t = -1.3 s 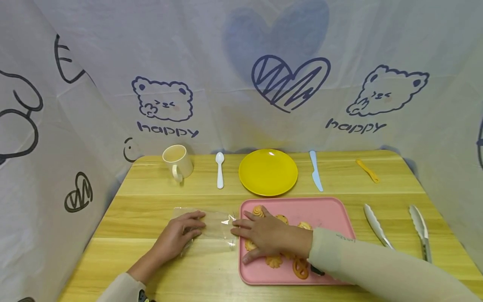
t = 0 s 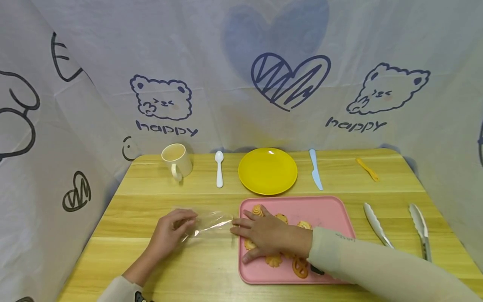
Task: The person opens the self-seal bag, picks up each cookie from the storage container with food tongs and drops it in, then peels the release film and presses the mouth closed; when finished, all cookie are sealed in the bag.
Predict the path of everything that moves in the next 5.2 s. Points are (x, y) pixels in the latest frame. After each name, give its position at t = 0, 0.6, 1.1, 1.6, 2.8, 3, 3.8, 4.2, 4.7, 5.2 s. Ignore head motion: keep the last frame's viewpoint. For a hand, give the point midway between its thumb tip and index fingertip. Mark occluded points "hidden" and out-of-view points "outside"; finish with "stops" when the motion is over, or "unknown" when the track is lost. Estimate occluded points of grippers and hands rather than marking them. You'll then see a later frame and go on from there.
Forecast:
left hand: (197, 216) (192, 212) (196, 219) (194, 218) (200, 227) (199, 227) (197, 222) (200, 227) stops

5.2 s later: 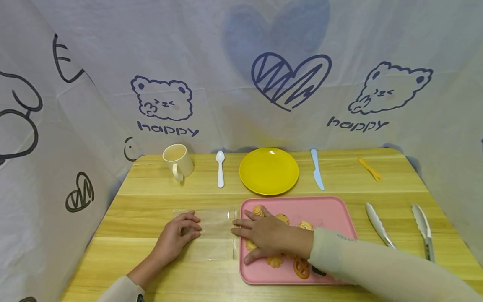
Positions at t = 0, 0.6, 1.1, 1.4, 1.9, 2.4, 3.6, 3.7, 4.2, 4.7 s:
left hand: (201, 228) (198, 219) (191, 215) stops

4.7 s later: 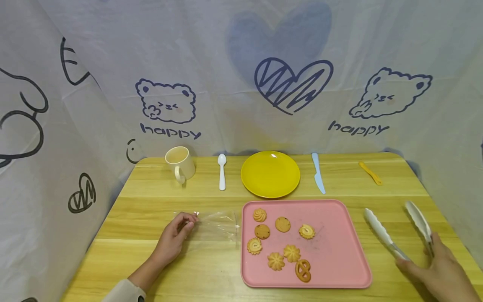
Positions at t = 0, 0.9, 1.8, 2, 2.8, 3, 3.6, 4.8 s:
metal food tongs with white tips: (408, 243) (366, 233) (345, 238) (345, 237) (342, 235) (340, 233) (300, 224) (251, 226)
round cookie with pale swirl: (306, 232) (306, 232) (306, 232) (306, 232) (306, 229) (304, 227) (267, 224) (221, 229)
right hand: (405, 239) (360, 232) (338, 235) (337, 235) (334, 232) (332, 230) (296, 221) (248, 222)

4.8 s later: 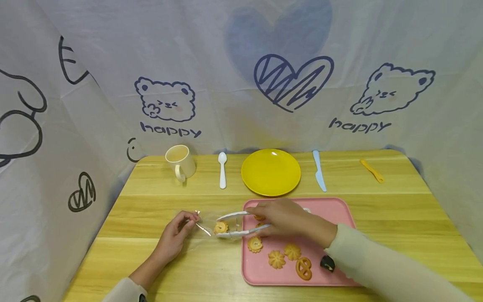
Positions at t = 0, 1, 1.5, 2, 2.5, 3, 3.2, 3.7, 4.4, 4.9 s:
metal food tongs with white tips: (251, 225) (242, 225) (233, 227) (237, 227) (249, 226) (268, 231) (275, 234) (296, 242) (323, 253) (327, 255)
round cookie with pale swirl: (221, 227) (215, 228) (204, 232) stops
right hand: (248, 220) (241, 220) (232, 223) (236, 222) (247, 222) (265, 227) (272, 230) (292, 237) (316, 248) (321, 249)

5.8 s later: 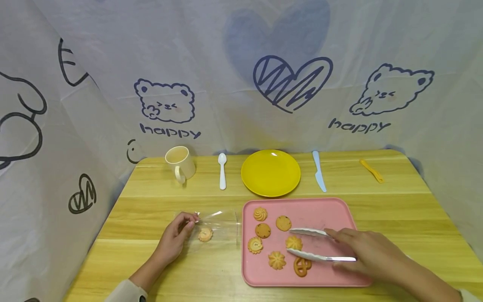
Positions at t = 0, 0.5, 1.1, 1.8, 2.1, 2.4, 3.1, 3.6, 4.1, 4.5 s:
metal food tongs with white tips: (327, 247) (327, 245) (327, 246) (327, 245) (327, 245) (325, 242) (312, 234) (292, 225) (271, 222) (260, 224)
flower-shaped golden cookie: (294, 242) (294, 241) (294, 242) (294, 242) (294, 242) (293, 240) (280, 231) (261, 224) (242, 224) (232, 225)
right hand: (321, 242) (322, 241) (322, 242) (321, 241) (320, 241) (321, 239) (308, 230) (288, 222) (269, 219) (256, 220)

